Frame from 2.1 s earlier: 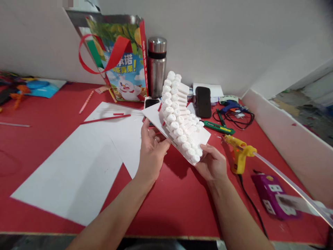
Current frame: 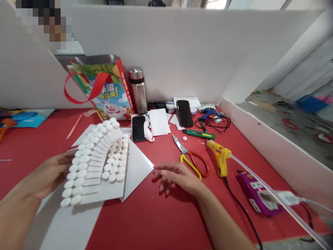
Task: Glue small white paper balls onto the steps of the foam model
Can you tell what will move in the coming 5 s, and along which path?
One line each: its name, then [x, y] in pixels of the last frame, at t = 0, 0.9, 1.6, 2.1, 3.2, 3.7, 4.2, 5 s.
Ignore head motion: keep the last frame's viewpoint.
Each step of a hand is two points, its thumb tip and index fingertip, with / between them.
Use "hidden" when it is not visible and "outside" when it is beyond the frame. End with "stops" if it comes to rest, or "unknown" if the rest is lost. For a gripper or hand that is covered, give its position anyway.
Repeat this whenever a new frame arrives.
white foam stair model with paper balls: hidden [117, 170] [93, 168] [91, 167] [94, 169] stops
small glossy white foam board: [136, 165] [123, 205] [128, 184] [136, 178] [137, 172] stops
small white paper ball: [185, 138] [185, 138] [185, 138] [185, 138] [184, 138] [176, 136] [176, 134] [173, 130]
right hand: [161, 171]/[154, 169] [150, 186]/[149, 183] [125, 228]/[133, 186] [141, 211]/[144, 181] [185, 137]/[185, 136] [177, 133]/[175, 134] [181, 134]/[177, 128] [178, 132]/[176, 131]

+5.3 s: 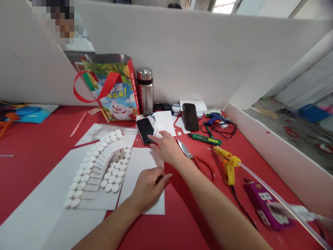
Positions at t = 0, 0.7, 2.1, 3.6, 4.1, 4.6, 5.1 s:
small glossy white foam board: [143, 176] [143, 176] [143, 178] [146, 181] [144, 180] [147, 181] [147, 181]
crumpled white tissue scrap: [157, 133] [182, 124] stops
stack of white tissue sheets: [164, 122] [164, 122] [179, 164] hidden [179, 183] [176, 194] [176, 194]
left hand: [170, 174]/[162, 184] [170, 175]/[163, 184] [161, 168]/[160, 175] [160, 169]/[161, 167] [156, 158]/[159, 154] [157, 155]/[158, 150] [161, 159]/[163, 151]
right hand: [155, 143]/[154, 137] [185, 134]/[183, 127] [181, 162]/[178, 148] unknown

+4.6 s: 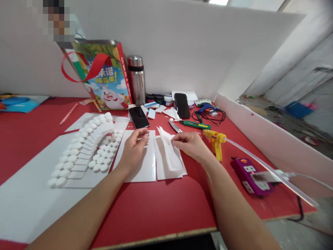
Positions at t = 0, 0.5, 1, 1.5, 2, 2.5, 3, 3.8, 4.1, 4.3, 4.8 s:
single white tissue sheet: [169, 147] [170, 145] [165, 149] [166, 152] [167, 153] [169, 157] [169, 156] [172, 163] [174, 167] [175, 166] [177, 164]
left hand: [147, 135]/[149, 132] [150, 133]/[152, 129] [152, 137]/[151, 132] [154, 138]/[153, 138] [150, 139]/[153, 137] [150, 143]/[155, 144] [157, 142]/[157, 144] [154, 146]/[157, 149] [157, 149]/[158, 154] [155, 150]/[158, 151] [161, 150]/[161, 148]
right hand: [173, 144]/[172, 146] [173, 136]/[174, 137] [163, 145]/[161, 140] [164, 144]/[162, 136] [169, 140]/[165, 136] [164, 141]/[163, 144] [165, 143]/[164, 142] [178, 133]/[165, 136] [157, 149]/[152, 155] [157, 152]/[156, 156] [159, 150]/[162, 156]

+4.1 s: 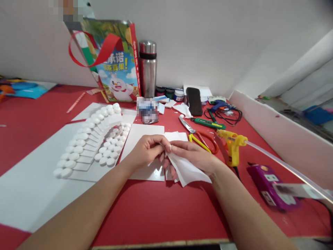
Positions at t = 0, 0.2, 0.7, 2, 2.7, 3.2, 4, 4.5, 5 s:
single white tissue sheet: [187, 169] [189, 168] [190, 165] [192, 167] [189, 163] [189, 167] [170, 147] [170, 147] [183, 162]
left hand: [168, 148]/[169, 153] [165, 148]/[169, 150] [172, 148]/[172, 146] [171, 154]/[168, 158] [171, 152]/[168, 155] [170, 149]/[168, 158] [161, 134]/[164, 148] [166, 141]/[163, 150] [166, 148]/[164, 152]
right hand: [170, 148]/[162, 153] [169, 151]/[166, 154] [170, 148]/[172, 155] [173, 152]/[176, 155] [173, 149]/[178, 152] [172, 152]/[176, 155] [171, 141]/[170, 145] [170, 143]/[168, 146] [170, 146]/[173, 151]

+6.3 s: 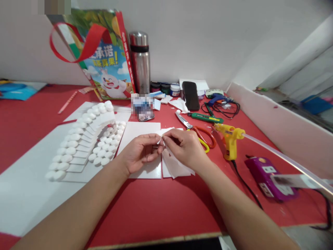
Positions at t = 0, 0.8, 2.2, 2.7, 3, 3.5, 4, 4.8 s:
single white tissue sheet: [166, 147] [174, 150] [174, 152] [175, 149] [170, 147] [170, 147] [167, 143] [176, 152]
left hand: [163, 138]/[161, 144] [162, 134]/[159, 143] [163, 139]/[169, 138] [161, 135]/[165, 134] [161, 137]/[164, 137] [162, 136]/[167, 134] [164, 136]/[169, 136] [162, 134]/[165, 134]
right hand: [165, 138]/[162, 144] [163, 132]/[165, 137] [164, 136]/[166, 142] [162, 135]/[168, 138] [163, 137]/[166, 140] [163, 135]/[166, 138] [163, 135]/[166, 138] [171, 125]/[163, 135]

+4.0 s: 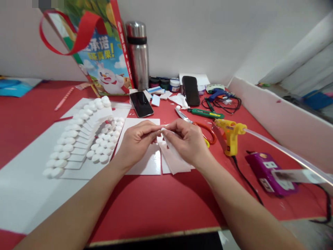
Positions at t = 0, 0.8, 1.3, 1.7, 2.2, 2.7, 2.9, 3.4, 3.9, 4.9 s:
single white tissue sheet: [166, 139] [175, 148] [180, 144] [165, 133] [163, 131] [164, 132] [163, 131] [177, 143] [170, 147] [177, 141]
right hand: [162, 131]/[165, 134] [170, 120]/[162, 131] [165, 125]/[166, 131] [160, 130]/[166, 132] [161, 130]/[164, 135] [164, 131]/[167, 136] [162, 131]/[166, 135] [162, 129]/[167, 132] [158, 129]/[164, 133] [166, 121]/[163, 131]

